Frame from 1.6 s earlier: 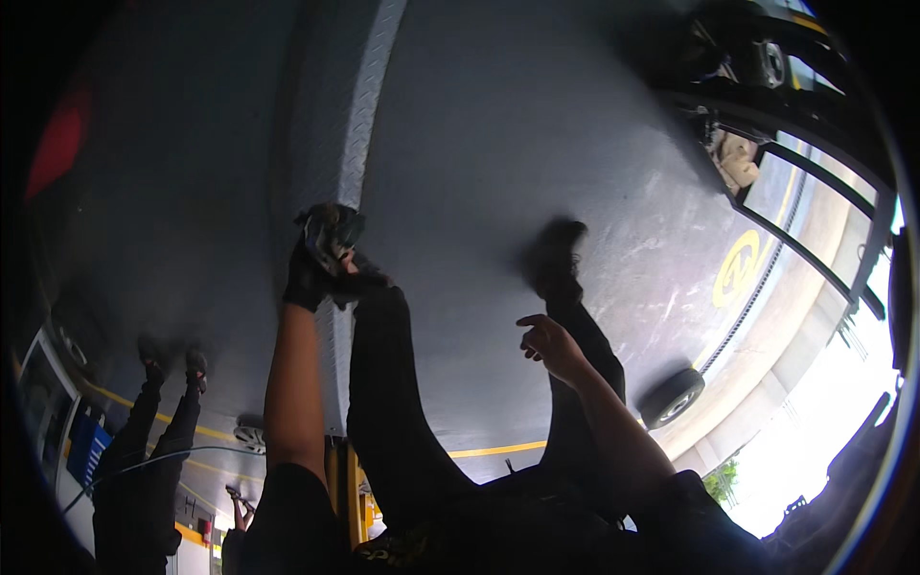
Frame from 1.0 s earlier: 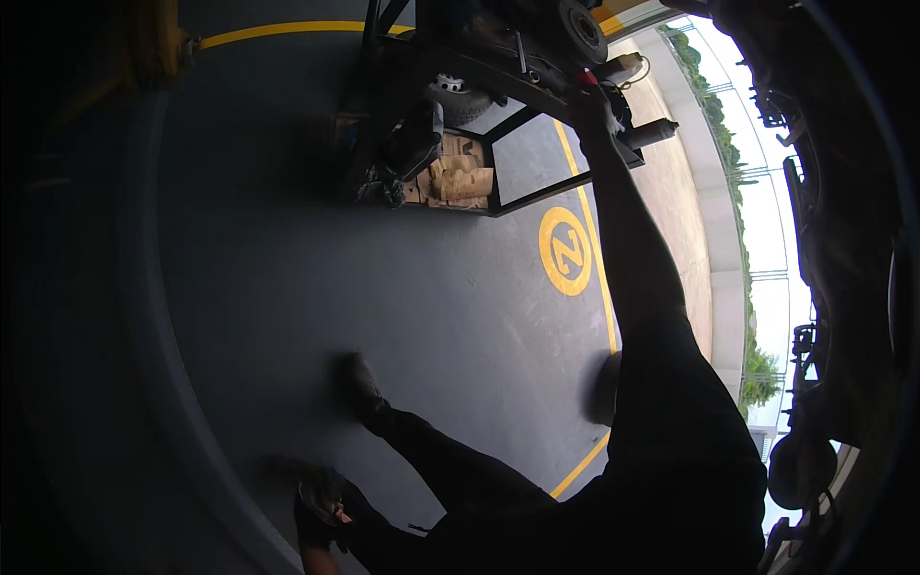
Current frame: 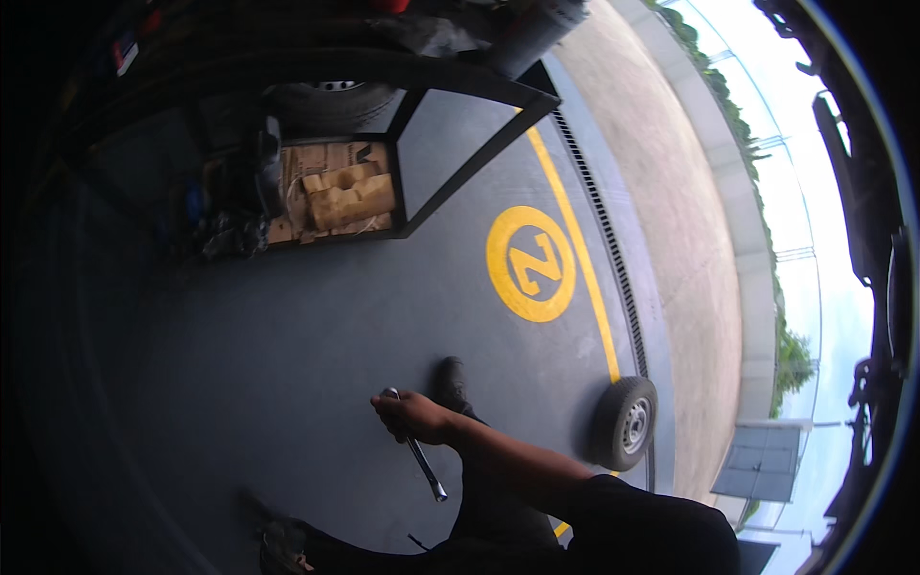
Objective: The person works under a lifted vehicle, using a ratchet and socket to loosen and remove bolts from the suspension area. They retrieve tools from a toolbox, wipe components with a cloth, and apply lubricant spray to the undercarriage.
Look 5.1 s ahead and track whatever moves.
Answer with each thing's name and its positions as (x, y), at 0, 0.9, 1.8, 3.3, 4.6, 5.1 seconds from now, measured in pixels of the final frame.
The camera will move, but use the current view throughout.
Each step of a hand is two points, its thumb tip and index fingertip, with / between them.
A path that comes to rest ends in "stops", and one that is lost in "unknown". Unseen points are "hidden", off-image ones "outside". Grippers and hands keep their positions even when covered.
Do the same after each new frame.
dirty tan and green rag: (292, 552) (485, 550) outside (605, 554) outside outside
silver offset ring wrench: (415, 447) (391, 480) hidden outside hidden hidden
left hand: (289, 499)/(309, 498) (474, 541)/(485, 542) outside (599, 561)/(597, 555) outside unknown
right hand: (390, 393)/(397, 409) (386, 491)/(388, 497) (803, 112)/(801, 91) outside unknown

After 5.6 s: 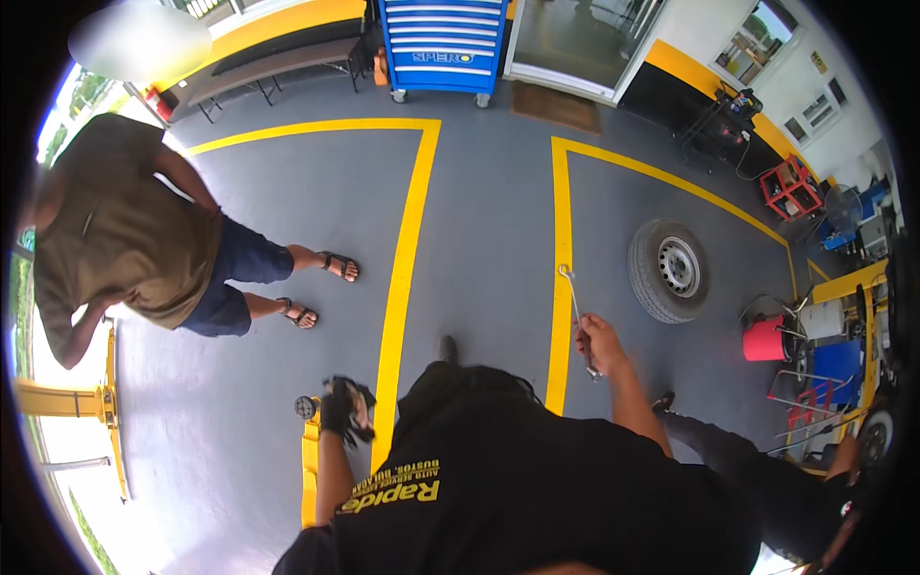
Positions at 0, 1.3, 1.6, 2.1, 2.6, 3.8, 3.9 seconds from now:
dirty tan and green rag: (358, 413) (427, 19) (427, 33) (416, 44) (402, 67) hidden hidden
silver offset ring wrench: (581, 322) (473, 16) (463, 16) (444, 18) (406, 35) (395, 49) (394, 46)
blue wrench drawer: hidden (442, 18) (438, 26) (436, 30) (433, 49) stops
left hand: (349, 389)/(342, 377) (421, 10)/(423, 11) (415, 22)/(422, 26) (406, 35)/(412, 41) (397, 61)/(400, 67) (392, 46)/(391, 48) (388, 52)/(388, 54)
right hand: (585, 320)/(577, 325) (475, 14)/(469, 18) (466, 14)/(460, 18) (443, 16)/(441, 20) (403, 32)/(407, 33) (391, 49)/(395, 52) (387, 49)/(393, 51)

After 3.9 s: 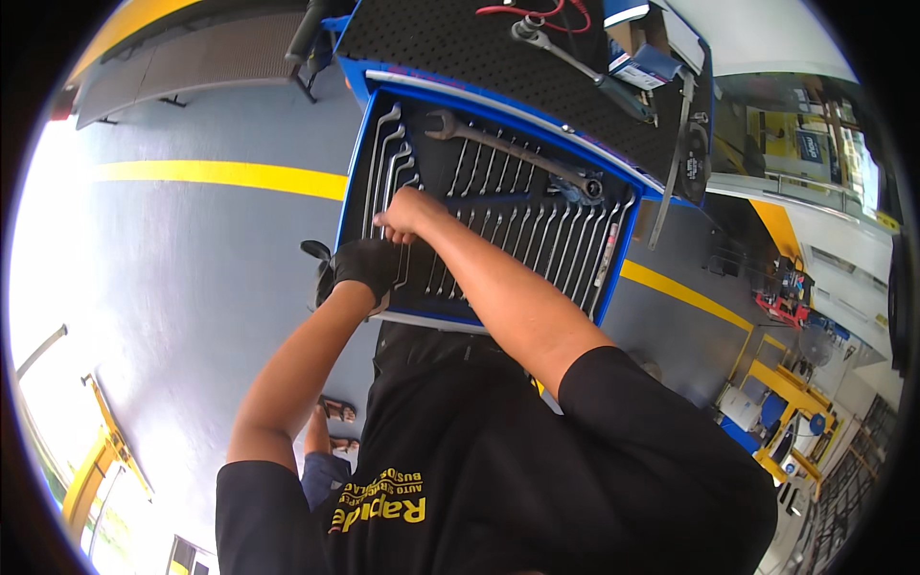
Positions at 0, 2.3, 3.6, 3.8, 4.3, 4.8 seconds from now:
dirty tan and green rag: hidden (426, 249) (401, 82) (413, 100) (470, 195) (536, 321)
ratchet with dark green handle: (586, 70) (608, 170) (552, 261) (540, 254) (532, 210) (596, 326)
blue socket drawer: hidden (488, 177) (543, 181) (543, 181) (543, 181) (656, 221)
left hand: (381, 276)/(380, 271) (419, 224)/(418, 207) (418, 63)/(418, 52) (411, 56)/(416, 46) (436, 62)/(454, 36) (610, 303)/(607, 303)
right hand: (375, 222)/(389, 238) (622, 123)/(603, 146) (571, 202)/(554, 222) (557, 198)/(541, 220) (552, 179)/(540, 197) (637, 370)/(610, 365)

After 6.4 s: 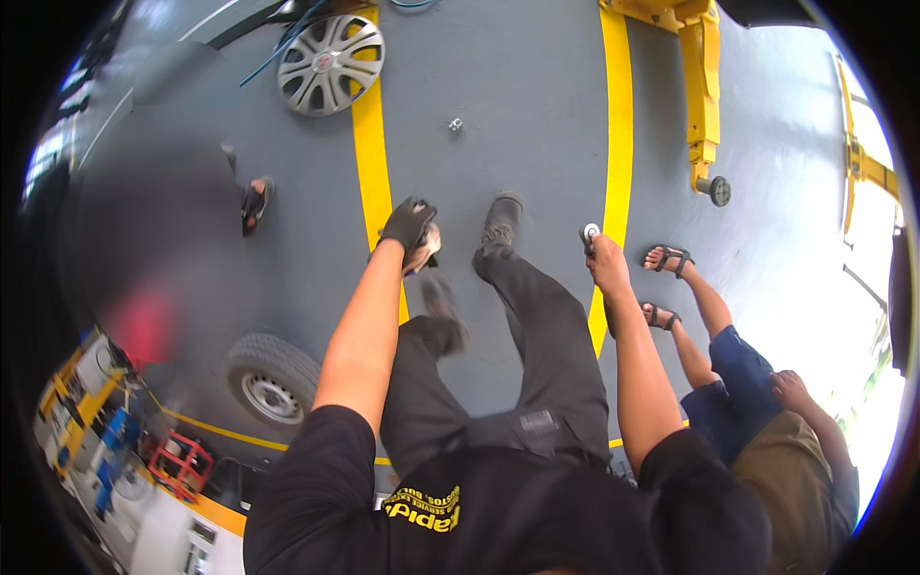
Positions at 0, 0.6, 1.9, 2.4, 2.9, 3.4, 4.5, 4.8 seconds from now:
dirty tan and green rag: (425, 249) (448, 169) hidden hidden hidden hidden hidden hidden
ratchet with dark green handle: (598, 262) (549, 221) hidden hidden hidden hidden hidden hidden
left hand: (431, 217)/(429, 210) (460, 150)/(460, 145) unknown
right hand: (596, 234)/(589, 254) (555, 207)/(545, 223) unknown

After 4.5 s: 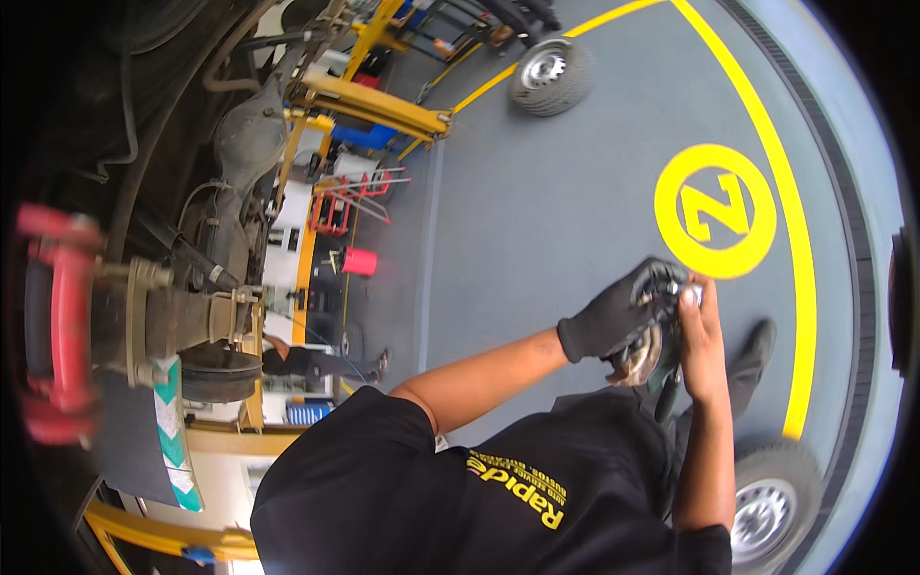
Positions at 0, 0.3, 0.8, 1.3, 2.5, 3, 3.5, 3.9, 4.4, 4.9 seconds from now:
dirty tan and green rag: (643, 355) (566, 285) (383, 151) (354, 167) (353, 112) (393, 125) (351, 120) (328, 114) stops
ratchet with dark green handle: (678, 345) (601, 157) (303, 115) (302, 127) (300, 103) (366, 131) (324, 143) (305, 142) (310, 149) (310, 148)
chrome socket: (691, 295) (572, 151) (268, 112) (270, 112) hidden (345, 142) (309, 160) (307, 164) (305, 169) (302, 175)
left hand: (669, 305)/(674, 269) (562, 231)/(567, 225) (364, 137)/(354, 135) (333, 145)/(332, 148) (332, 127)/(337, 122) (368, 116)/(370, 114) (322, 133)/(324, 123) (304, 135)/(302, 128) (307, 140)/(308, 131) (312, 133)/(307, 135)
right hand: (686, 292)/(682, 278) (566, 146)/(568, 147) (268, 99)/(267, 105) (268, 99)/(266, 109) (275, 103)/(273, 113) (288, 117)/(295, 110) (276, 121)/(272, 114) stops

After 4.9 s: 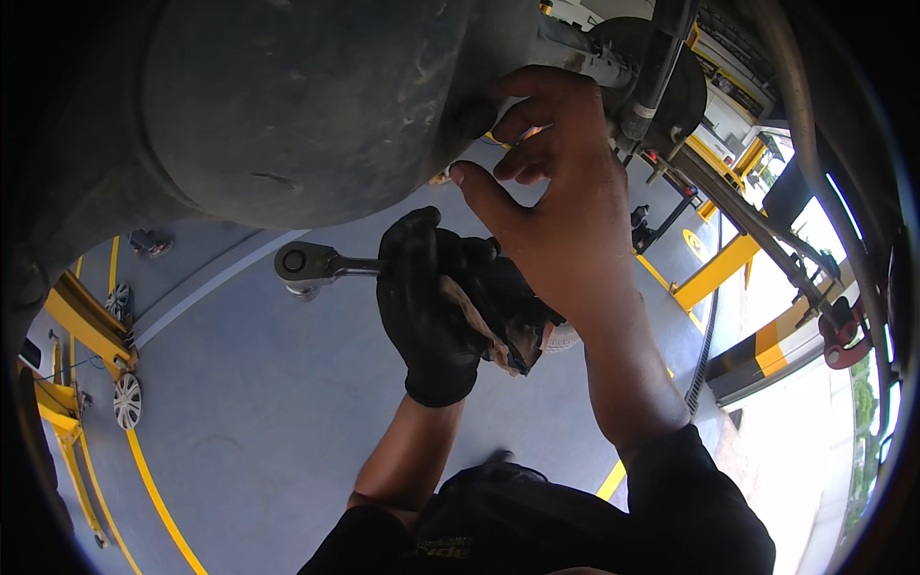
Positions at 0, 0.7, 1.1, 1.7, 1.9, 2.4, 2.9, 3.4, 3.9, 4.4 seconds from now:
dirty tan and green rag: (493, 319) (461, 346) (482, 325) (668, 232) (722, 162) (718, 185) stops
loose black glove: hidden (465, 406) (453, 396) (494, 419) (517, 416) (571, 369) (680, 217) (737, 183) stops
ratchet with dark green handle: (388, 267) (362, 328) (369, 381) (460, 402) (484, 396) (533, 368) (568, 329) (513, 376) (494, 267) (531, 198)
chrome socket: (303, 289) (305, 343) (313, 358) (391, 343) (419, 337) (482, 323) (519, 271) (468, 269) (374, 267) (397, 242)
left hand: (441, 264)/(428, 226) (459, 313)/(415, 299) (398, 365)/(401, 344) (466, 375)/(474, 370) (497, 374)/(500, 377) (524, 321)/(546, 332) (570, 286)/(584, 278) (510, 333)/(533, 331) (443, 200)/(472, 169) (432, 128)/(455, 104)
right hand: (464, 134)/(505, 116) (459, 313)/(474, 312) (488, 299)/(505, 297) (717, 198)/(698, 191) (756, 143)/(752, 139) (600, 315)/(603, 278) (693, 217)/(694, 199) (727, 176)/(735, 178) (731, 166)/(740, 166) (690, 126)/(671, 115)

